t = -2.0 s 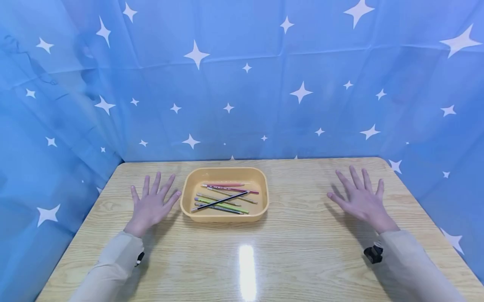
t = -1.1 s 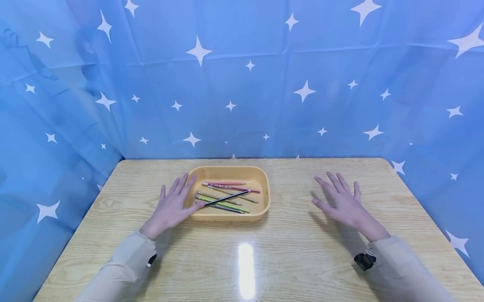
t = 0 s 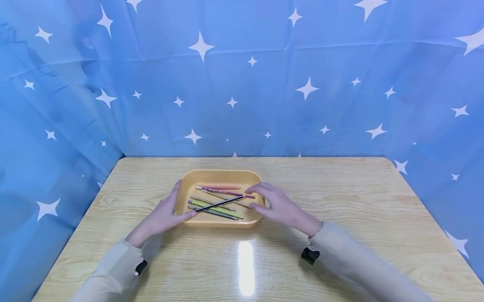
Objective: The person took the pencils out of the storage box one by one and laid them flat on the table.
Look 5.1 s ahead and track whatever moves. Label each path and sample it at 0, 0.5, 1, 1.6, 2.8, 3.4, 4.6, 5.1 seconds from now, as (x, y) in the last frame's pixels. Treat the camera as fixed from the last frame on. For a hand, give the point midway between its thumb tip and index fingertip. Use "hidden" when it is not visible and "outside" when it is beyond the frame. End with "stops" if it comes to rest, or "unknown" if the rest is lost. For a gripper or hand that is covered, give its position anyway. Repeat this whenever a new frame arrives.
dark navy pencil: (218, 204) (216, 206) (213, 204) (217, 205) (287, 200) (312, 206) (321, 205) (320, 205)
right hand: (254, 199) (227, 207) (218, 207) (221, 207) (292, 200) (317, 204) (326, 201) (312, 199)

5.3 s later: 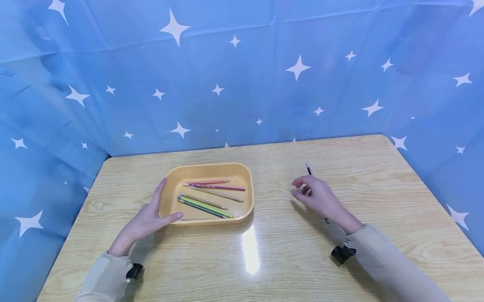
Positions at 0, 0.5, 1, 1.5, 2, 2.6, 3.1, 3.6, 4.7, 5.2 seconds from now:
natural wood pencil: (204, 201) (204, 201) (204, 201) (204, 201) (204, 201) (204, 201) (204, 202) (204, 202) (212, 187) (235, 181)
right hand: (299, 190) (278, 195) (254, 192) (234, 190) (218, 201) (216, 206) (214, 207) (212, 207) (224, 193) (248, 189)

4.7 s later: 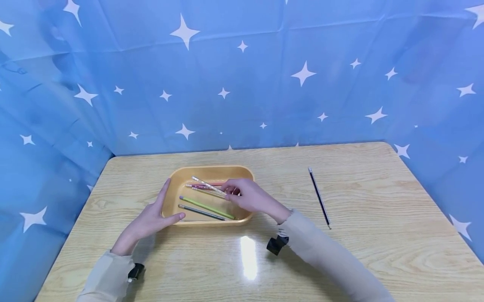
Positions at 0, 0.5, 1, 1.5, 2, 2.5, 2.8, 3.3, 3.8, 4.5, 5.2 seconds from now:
natural wood pencil: (216, 189) (239, 183) (267, 189) (291, 191) (319, 189) (332, 193) (329, 194) stops
right hand: (228, 195) (252, 192) (278, 195) (302, 198) (327, 194) (338, 195) (336, 196) (334, 197) (337, 194) (319, 195) (292, 200)

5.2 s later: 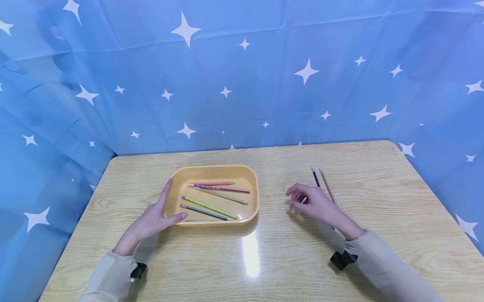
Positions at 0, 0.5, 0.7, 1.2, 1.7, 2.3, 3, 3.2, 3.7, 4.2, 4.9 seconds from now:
lime green pencil: (209, 208) (209, 208) (209, 208) (209, 208) (209, 208) (209, 208) (210, 208) (211, 208) (208, 199) (213, 192) (250, 188)
right hand: (295, 200) (278, 197) (269, 195) (248, 192) (229, 204) (217, 210) (219, 208) (219, 208) (216, 203) (219, 196) (256, 191)

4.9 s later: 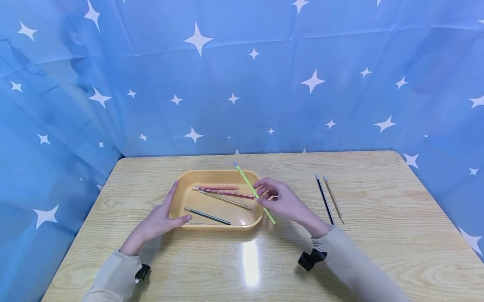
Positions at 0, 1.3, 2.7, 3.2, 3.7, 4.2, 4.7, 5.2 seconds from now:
lime green pencil: (255, 193) (341, 204) (344, 205) stops
right hand: (261, 196) (346, 203) (352, 206) (324, 207) (301, 214) (287, 215) (260, 213) (235, 216)

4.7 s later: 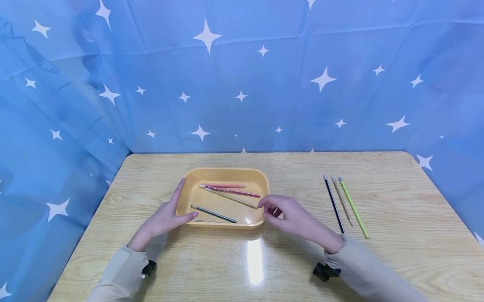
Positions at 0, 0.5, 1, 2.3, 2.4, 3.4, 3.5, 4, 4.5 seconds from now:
teal blue pencil: (214, 214) (214, 214) (214, 214) (217, 209) (216, 208) (222, 197) (225, 196) (252, 192) (284, 194)
right hand: (267, 213) (241, 215) (227, 215) (226, 214) (226, 212) (232, 203) (234, 202) (259, 195) (290, 194)

